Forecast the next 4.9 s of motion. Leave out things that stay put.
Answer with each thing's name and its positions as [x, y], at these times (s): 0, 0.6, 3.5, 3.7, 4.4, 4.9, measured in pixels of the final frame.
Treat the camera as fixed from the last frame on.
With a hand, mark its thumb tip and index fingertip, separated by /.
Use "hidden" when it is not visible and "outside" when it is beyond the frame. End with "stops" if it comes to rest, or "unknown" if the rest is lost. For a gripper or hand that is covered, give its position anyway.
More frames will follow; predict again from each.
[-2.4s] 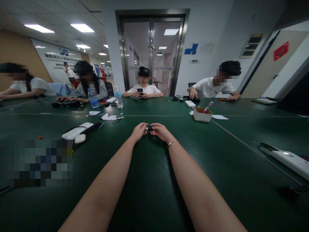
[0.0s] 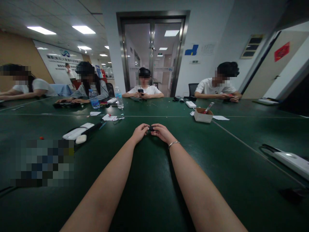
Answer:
large black binder clip: [293, 196] [293, 196] hidden hidden hidden [18, 200]

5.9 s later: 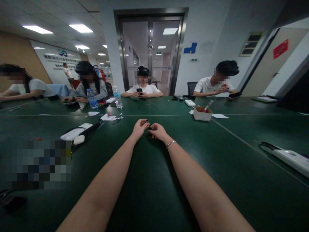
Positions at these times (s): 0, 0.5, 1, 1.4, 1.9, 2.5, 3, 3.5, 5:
left hand: [147, 123]/[147, 121] [149, 127]/[147, 125] [149, 127]/[147, 126] [148, 125]/[147, 128] [146, 124]/[144, 133] [145, 123]/[144, 133] [145, 123]/[144, 132] [145, 123]/[144, 132] [149, 128]/[147, 129]
right hand: [148, 131]/[151, 129] [149, 130]/[149, 127] [153, 128]/[152, 125] stops

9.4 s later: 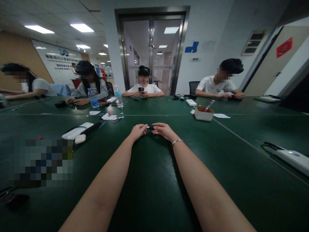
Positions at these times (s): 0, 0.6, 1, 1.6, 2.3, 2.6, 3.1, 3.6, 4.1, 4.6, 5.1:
left hand: [148, 125]/[146, 131] [147, 124]/[144, 132] [148, 125]/[146, 131] [149, 126]/[148, 126] stops

